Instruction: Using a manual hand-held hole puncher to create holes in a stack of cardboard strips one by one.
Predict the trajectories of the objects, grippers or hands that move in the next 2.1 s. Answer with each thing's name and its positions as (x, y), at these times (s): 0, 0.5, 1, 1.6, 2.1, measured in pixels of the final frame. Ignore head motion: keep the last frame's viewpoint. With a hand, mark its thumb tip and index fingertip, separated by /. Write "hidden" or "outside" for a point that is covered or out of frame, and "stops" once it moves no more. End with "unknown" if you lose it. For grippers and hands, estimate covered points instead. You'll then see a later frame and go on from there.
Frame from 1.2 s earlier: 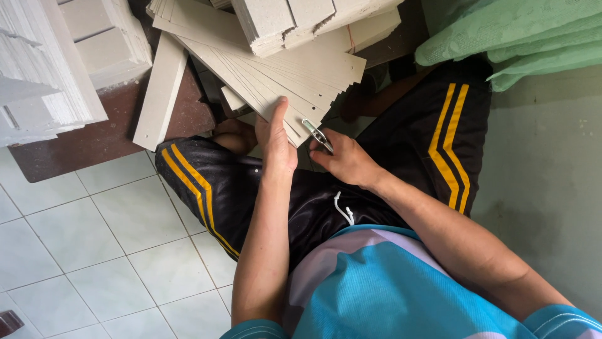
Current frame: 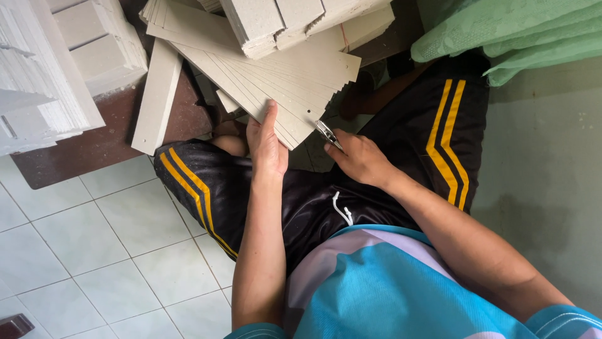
metal hand-held hole puncher: (328, 135) (317, 137) (320, 128) (323, 138) (314, 138)
right hand: (328, 146)/(338, 154) (312, 151)/(320, 156) (318, 145)/(322, 140) (322, 149)/(333, 152) (311, 150)/(317, 158)

